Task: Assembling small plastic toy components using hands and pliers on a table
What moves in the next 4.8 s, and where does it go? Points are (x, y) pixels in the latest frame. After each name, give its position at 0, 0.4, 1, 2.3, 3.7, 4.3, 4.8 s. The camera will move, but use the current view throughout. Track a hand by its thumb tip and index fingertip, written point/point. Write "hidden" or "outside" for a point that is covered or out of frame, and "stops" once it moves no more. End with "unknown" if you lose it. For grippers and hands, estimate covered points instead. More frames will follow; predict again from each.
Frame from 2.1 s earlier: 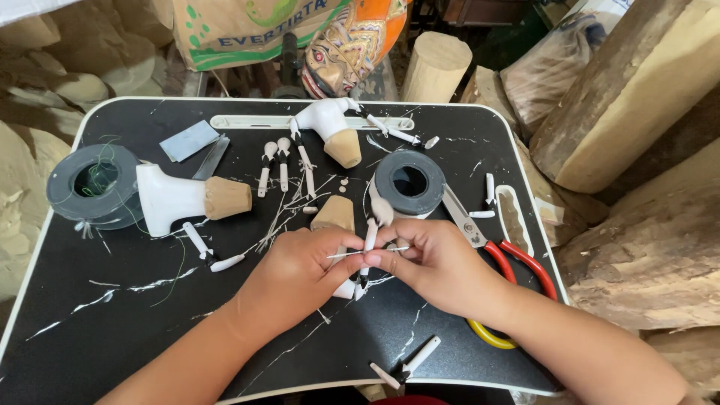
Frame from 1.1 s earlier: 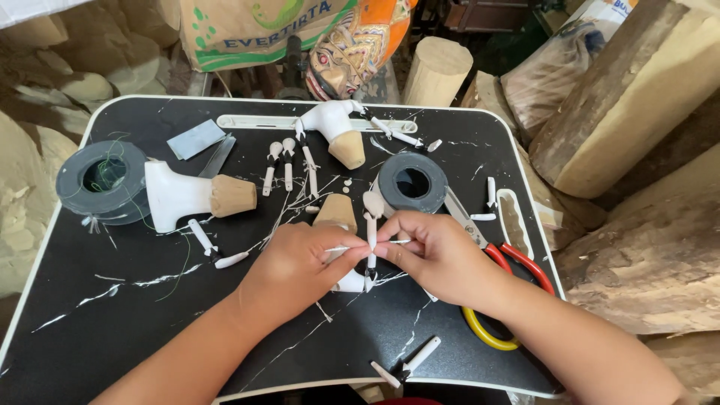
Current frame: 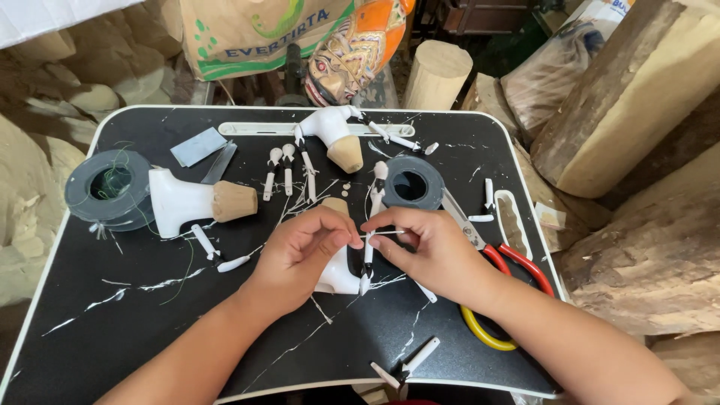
short white string: (378, 233) (374, 235) (376, 229) (367, 251) (363, 237) (359, 235) (358, 230)
left hand: (347, 231)/(354, 247) (336, 221)/(347, 246) (334, 228)/(337, 253) (338, 232)/(352, 227) (319, 205)/(320, 214) (339, 249)/(340, 248) (308, 213)/(310, 213)
right hand: (375, 244)/(366, 232) (377, 245)/(381, 227) (373, 237)/(372, 233) (369, 245)/(364, 241) (372, 232)/(365, 233) (372, 235)/(370, 239) (370, 238)/(371, 239)

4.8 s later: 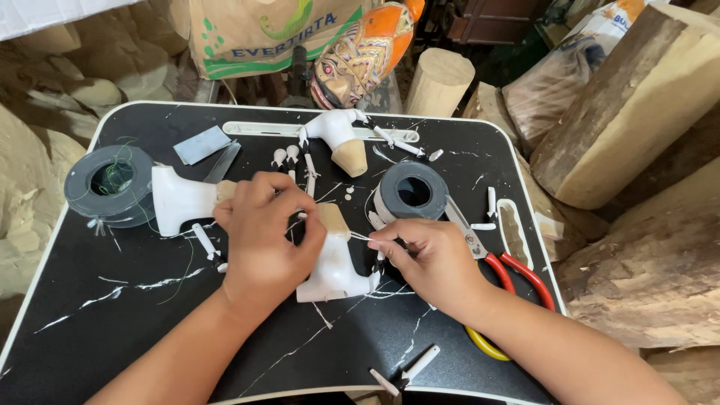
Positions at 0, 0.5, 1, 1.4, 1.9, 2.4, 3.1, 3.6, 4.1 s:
white puppet torso with wooden base: (331, 261) (331, 261) (331, 261) (338, 281) (339, 288) (338, 293) (332, 265) (336, 247) (339, 248)
jointed white puppet arm: (379, 234) (379, 234) (380, 233) (374, 267) (366, 256) (370, 256) (365, 261) (371, 271) (389, 280)
short white string: (361, 236) (361, 234) (361, 241) (358, 264) hidden hidden (338, 327) (339, 321) (330, 352)
left hand: (311, 217)/(313, 217) (252, 203)/(258, 194) (341, 235)/(362, 220) (343, 234)/(344, 238) (360, 256)/(349, 258) (363, 266)/(351, 257) (370, 293)/(348, 274) (362, 290)/(367, 279) (383, 291)/(363, 310)
right hand: (373, 245)/(374, 245) (378, 242)/(370, 242) (374, 243)/(368, 243) (374, 260)/(362, 257) (375, 280)/(352, 273) (373, 290)/(350, 285) (365, 310)/(341, 311) (358, 310)/(339, 313) (353, 329)/(338, 337)

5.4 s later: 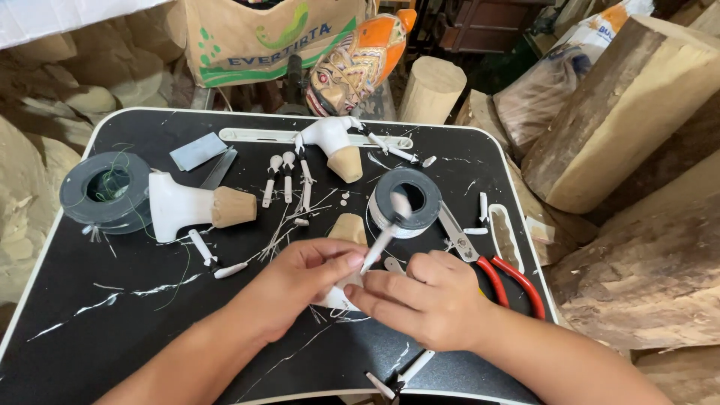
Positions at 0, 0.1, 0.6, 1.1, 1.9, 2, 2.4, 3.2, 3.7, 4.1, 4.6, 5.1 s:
white puppet torso with wooden base: (343, 281) (339, 288) (348, 295) (353, 293) (353, 295) (354, 295) (359, 300) (365, 298) (364, 288) (363, 286) (354, 277) (356, 292)
jointed white puppet arm: (378, 247) (376, 241) (361, 244) (364, 236) (357, 246) (360, 247) (361, 259) (367, 252) (385, 244) (381, 250) (373, 256) (366, 245)
short white string: (349, 304) (354, 297) (379, 264) (379, 264) (380, 263) (380, 263) (386, 264) (377, 266) (372, 268) (368, 272) (390, 263) (354, 264)
left hand: (360, 260)/(375, 257) (362, 264)/(367, 252) (366, 267)/(354, 244) (354, 260)/(375, 266) (372, 267)/(367, 251) (371, 268)/(361, 266) (370, 275)/(373, 258) (379, 287)/(359, 255) (363, 268)/(376, 265) (353, 276)/(363, 277) (372, 277)/(368, 285) (362, 266)/(365, 274)
right hand: (372, 293)/(347, 288) (369, 292)/(349, 289) (375, 288)/(362, 283) (370, 282)/(359, 281) (362, 290)/(376, 271) (365, 289)/(398, 261) (367, 290)/(365, 237) (379, 261)/(362, 245) (388, 252)/(383, 250) (385, 267)/(373, 255) (380, 267)/(383, 251) (375, 271)/(373, 266)

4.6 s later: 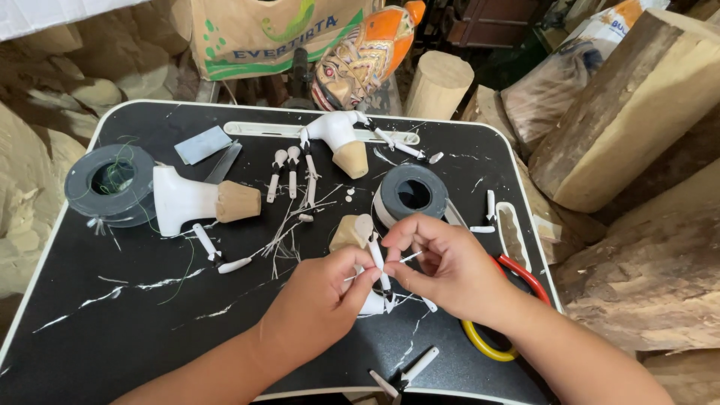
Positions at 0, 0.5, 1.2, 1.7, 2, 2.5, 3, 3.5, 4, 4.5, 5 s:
white puppet torso with wooden base: (358, 276) (359, 291) (352, 282) (360, 302) (360, 302) (356, 306) (353, 310) (354, 307) (354, 306) (351, 308) (357, 313)
jointed white puppet arm: (377, 255) (370, 244) (375, 232) (359, 242) (356, 246) (351, 239) (352, 247) (356, 250) (360, 252) (363, 250) (376, 232)
short white string: (394, 262) (357, 263) (377, 269) (376, 276) (377, 277) (378, 284) hidden hidden hidden hidden (374, 262)
left hand: (375, 276)/(371, 284) (365, 265)/(368, 273) (333, 253)/(344, 277) (367, 260)/(371, 283) (372, 262)/(366, 267) (366, 250)/(369, 265) (366, 260)/(372, 259) (365, 265)/(370, 271) (368, 270)/(377, 264) (366, 268)/(372, 269) (363, 274)/(365, 270)
right hand: (384, 267)/(387, 250) (379, 270)/(377, 266) (381, 257)/(378, 250) (382, 263)/(372, 261) (379, 264)/(372, 266) (381, 267)/(360, 270) (368, 289)/(357, 277) (374, 294)/(363, 290) (372, 292)/(364, 292) (385, 264)/(372, 268) (378, 267)/(377, 264)

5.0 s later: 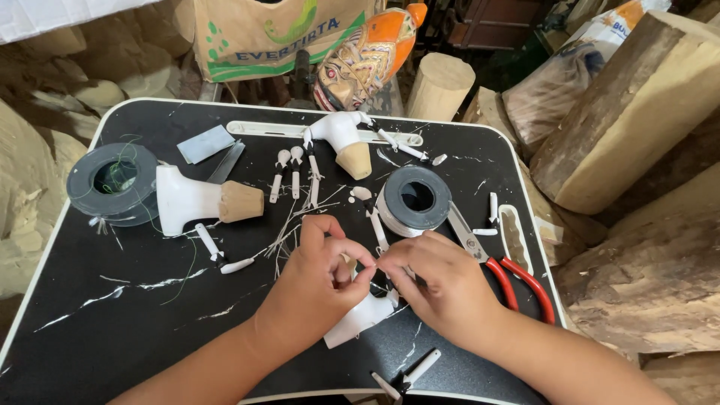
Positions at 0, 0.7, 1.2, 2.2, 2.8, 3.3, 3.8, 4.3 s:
white puppet torso with wooden base: (360, 313) (364, 314) (360, 311) (355, 310) (354, 309) (353, 307) (352, 304) (356, 292)
jointed white puppet arm: (379, 233) (386, 240) (381, 244) (384, 248) (384, 266) (384, 264) (380, 259) (384, 243)
left hand: (366, 275)/(368, 271) (369, 280)/(347, 252) (371, 270)/(345, 245) (369, 262)/(376, 260) (358, 257)/(355, 267) (351, 255)/(345, 263) (340, 249)/(352, 247) (336, 231)/(346, 245)
right hand: (382, 268)/(380, 264) (393, 275)/(378, 264) (388, 264)/(377, 260) (379, 262)/(375, 259) (378, 263)/(379, 266) (377, 265)/(370, 261) (373, 266)/(366, 252) (394, 247)/(379, 231)

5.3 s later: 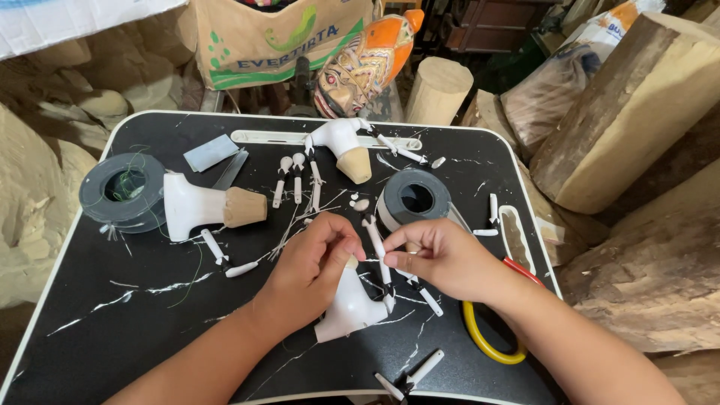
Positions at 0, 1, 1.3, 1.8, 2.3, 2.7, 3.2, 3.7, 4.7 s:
jointed white puppet arm: (378, 244) (372, 236) (369, 234) (368, 237) (368, 239) (375, 232) (372, 227) (367, 234) (363, 234)
short white string: (374, 259) (373, 247) (375, 250) (374, 250) (379, 247) (379, 240) (377, 238) (372, 246) (377, 245)
left hand: (351, 236)/(355, 244) (362, 254)/(366, 249) (360, 256)/(365, 261) (362, 255)/(365, 261) (357, 254)/(366, 264) (361, 254)/(355, 262) (359, 252)/(357, 245) (365, 254)/(367, 252) (347, 253)/(359, 261)
right hand: (387, 261)/(379, 258) (377, 247)/(375, 252) (381, 254)/(378, 256) (375, 253)/(376, 259) (376, 250)/(369, 249) (383, 246)/(381, 238) (384, 243)/(381, 239) (377, 245)/(376, 247) (373, 247)/(373, 249)

